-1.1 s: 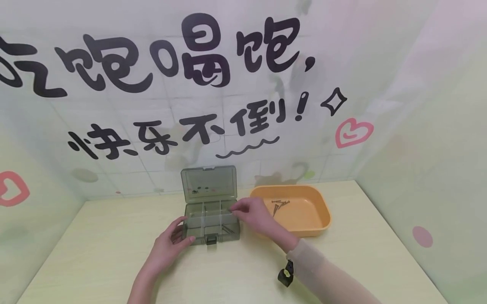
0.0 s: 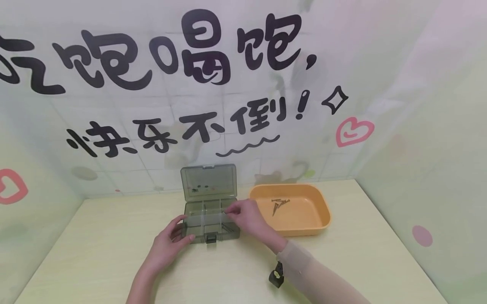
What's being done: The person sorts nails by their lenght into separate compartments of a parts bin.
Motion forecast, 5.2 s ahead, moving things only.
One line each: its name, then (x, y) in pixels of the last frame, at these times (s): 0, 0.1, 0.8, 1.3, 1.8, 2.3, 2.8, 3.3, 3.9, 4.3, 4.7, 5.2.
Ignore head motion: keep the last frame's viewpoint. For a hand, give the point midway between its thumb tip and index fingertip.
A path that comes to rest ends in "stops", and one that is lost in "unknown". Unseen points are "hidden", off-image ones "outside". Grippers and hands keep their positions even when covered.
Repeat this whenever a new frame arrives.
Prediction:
dark metal nail: (224, 213) (225, 214) (226, 216) (228, 227) stops
right hand: (220, 215) (219, 215) (221, 216) (223, 217) (233, 208) (254, 201) (268, 200) (272, 204) (272, 207) (271, 208) (270, 209) (268, 211)

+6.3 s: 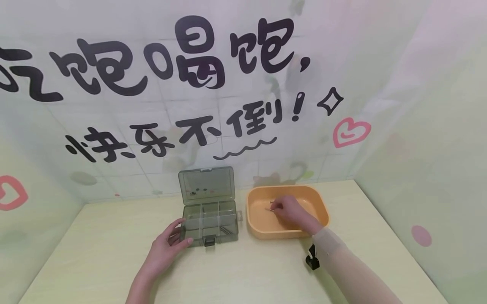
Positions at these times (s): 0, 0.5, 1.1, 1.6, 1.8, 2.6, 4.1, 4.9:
long dark metal nail: (269, 209) (272, 209) (267, 206) (259, 204) (254, 207) (235, 214) (229, 219) (227, 216)
right hand: (266, 210) (267, 209) (265, 208) (256, 207) (251, 209) (234, 217) (226, 220) (224, 217)

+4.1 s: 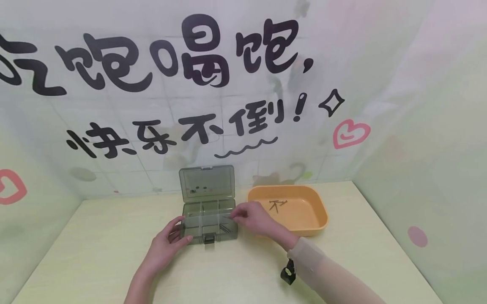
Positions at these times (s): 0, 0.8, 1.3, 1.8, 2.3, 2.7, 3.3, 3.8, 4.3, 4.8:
long dark metal nail: (229, 217) (227, 214) (226, 228) (226, 228) (226, 228) (226, 228) (226, 228) hidden hidden hidden
right hand: (226, 218) (224, 215) (225, 214) (235, 209) (252, 202) (264, 198) (273, 198) (270, 205) stops

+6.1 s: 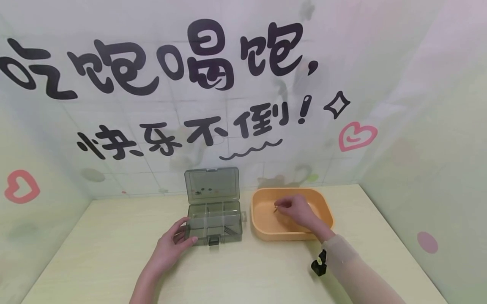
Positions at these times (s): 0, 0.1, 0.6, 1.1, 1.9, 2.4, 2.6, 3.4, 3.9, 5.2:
short dark metal nail: (276, 206) (275, 205) (257, 205) (236, 211) (212, 217) (216, 234) stops
right hand: (270, 208) (268, 207) (252, 208) (232, 213) (207, 218) (213, 216) (215, 216) (258, 197) (271, 197) (285, 202)

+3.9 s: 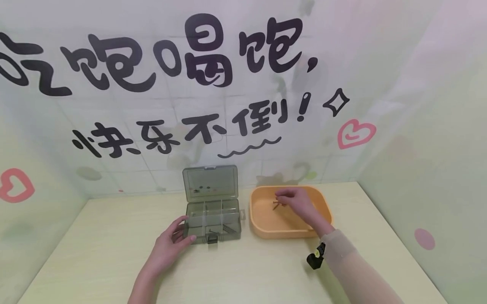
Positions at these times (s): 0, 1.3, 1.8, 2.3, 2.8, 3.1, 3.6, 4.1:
short dark metal nail: (287, 204) (287, 204) (288, 203) (286, 206) (287, 207) (286, 205) (279, 203) (269, 203)
right hand: (270, 196) (284, 200) (282, 202) (283, 206) (283, 208) (280, 207) (275, 205) (265, 205)

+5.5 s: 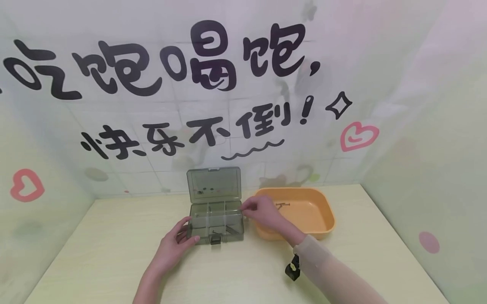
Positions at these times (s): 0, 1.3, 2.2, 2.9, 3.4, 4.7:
short dark metal nail: (238, 210) (217, 231) stops
right hand: (235, 212) (218, 218) (267, 200) (277, 204) (275, 208) (274, 214)

